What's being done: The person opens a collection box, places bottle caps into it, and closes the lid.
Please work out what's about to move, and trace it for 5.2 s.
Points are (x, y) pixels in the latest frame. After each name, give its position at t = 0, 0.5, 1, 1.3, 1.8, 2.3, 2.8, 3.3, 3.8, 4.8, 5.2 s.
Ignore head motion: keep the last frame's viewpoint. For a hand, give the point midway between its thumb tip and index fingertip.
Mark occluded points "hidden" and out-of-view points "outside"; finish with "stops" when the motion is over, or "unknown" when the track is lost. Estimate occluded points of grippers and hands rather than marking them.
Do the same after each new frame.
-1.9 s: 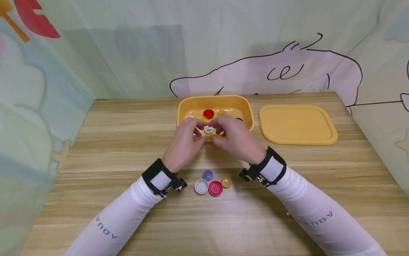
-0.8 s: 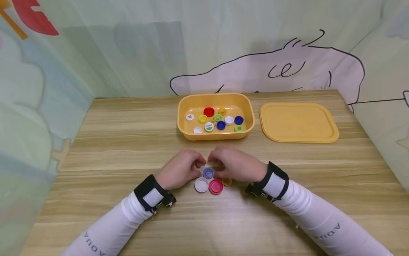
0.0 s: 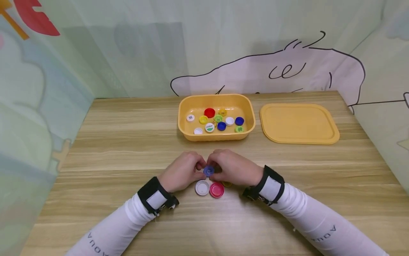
translucent purple-blue bottle cap: (209, 171) (209, 159) (211, 141) (207, 130) (199, 116) (196, 125) stops
translucent yellow bottle cap: (227, 182) (227, 182) (227, 182) (227, 182) (227, 182) (227, 182) (227, 182) (227, 182) (227, 182) (227, 180) (228, 173)
left hand: (211, 171) (212, 160) (212, 143) (210, 131) (201, 117) (198, 115) (203, 121) (216, 146) (228, 175) (230, 183) (231, 175)
right hand: (212, 173) (212, 162) (215, 144) (212, 131) (203, 117) (203, 116) (208, 122) (221, 150) (232, 176) (232, 181) (232, 175)

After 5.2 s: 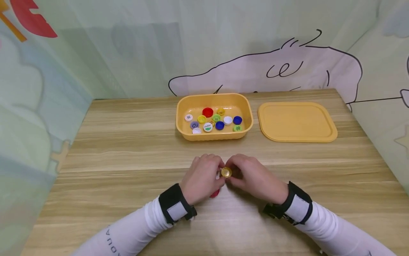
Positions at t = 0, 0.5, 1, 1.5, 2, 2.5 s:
translucent yellow bottle cap: (226, 172) (229, 151) (229, 126) (232, 107) (233, 104) (231, 112)
left hand: (229, 174) (231, 153) (231, 128) (233, 108) (235, 106) (230, 105)
right hand: (230, 174) (232, 154) (234, 129) (237, 109) (238, 105) (237, 105)

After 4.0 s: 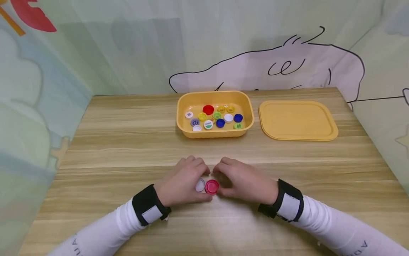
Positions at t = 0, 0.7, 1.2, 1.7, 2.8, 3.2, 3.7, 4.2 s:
large pinkish-red bottle cap: (212, 187) (213, 186) (214, 171) (209, 149) (201, 106) (198, 103) (191, 111) (191, 111)
left hand: (215, 185) (215, 187) (216, 172) (213, 151) (202, 108) (199, 104) (199, 102) (200, 109)
right hand: (219, 182) (219, 187) (218, 173) (216, 151) (207, 108) (206, 104) (207, 105) (207, 111)

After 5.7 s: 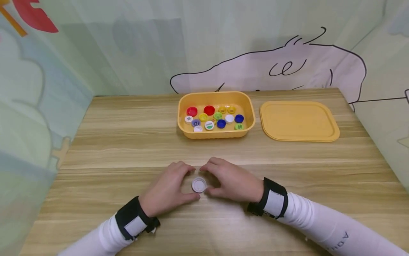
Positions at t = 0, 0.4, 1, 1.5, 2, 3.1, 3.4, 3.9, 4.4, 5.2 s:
large translucent white bottle cap: (199, 185) (199, 185) (200, 184) (203, 171) (212, 147) (231, 118) (227, 129) stops
left hand: (201, 183) (201, 186) (202, 186) (206, 172) (213, 149) (230, 117) (229, 115) (226, 113) (214, 121) (175, 133)
right hand: (207, 181) (206, 186) (206, 184) (208, 173) (217, 150) (237, 118) (238, 117) (241, 117) (259, 113) (325, 114)

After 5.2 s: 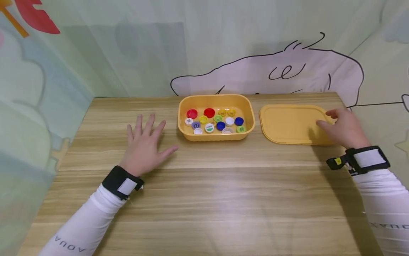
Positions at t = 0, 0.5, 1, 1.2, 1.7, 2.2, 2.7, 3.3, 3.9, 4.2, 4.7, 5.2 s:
yellow plastic box lid: (298, 124) (298, 124) (299, 134) (296, 142) (276, 161) (248, 169) (229, 171) (228, 170) (227, 169) (227, 168) (225, 170) (223, 156)
left hand: (175, 135) (170, 136) (171, 136) (171, 137) (172, 141) (186, 153) (191, 156) (187, 154) (186, 152) (186, 152) (194, 162) (189, 153)
right hand: (324, 117) (334, 125) (337, 137) (334, 144) (313, 158) (288, 164) (269, 167) (268, 167) (269, 169) (269, 169) (265, 167) (265, 156)

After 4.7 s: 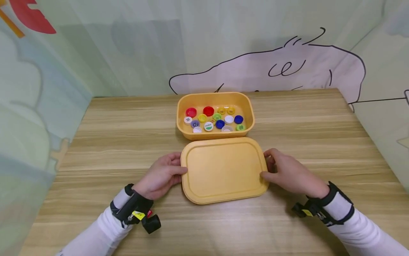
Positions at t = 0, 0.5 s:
yellow plastic box lid: (224, 170) (222, 156)
left hand: (193, 161) (188, 152)
right hand: (265, 166) (265, 155)

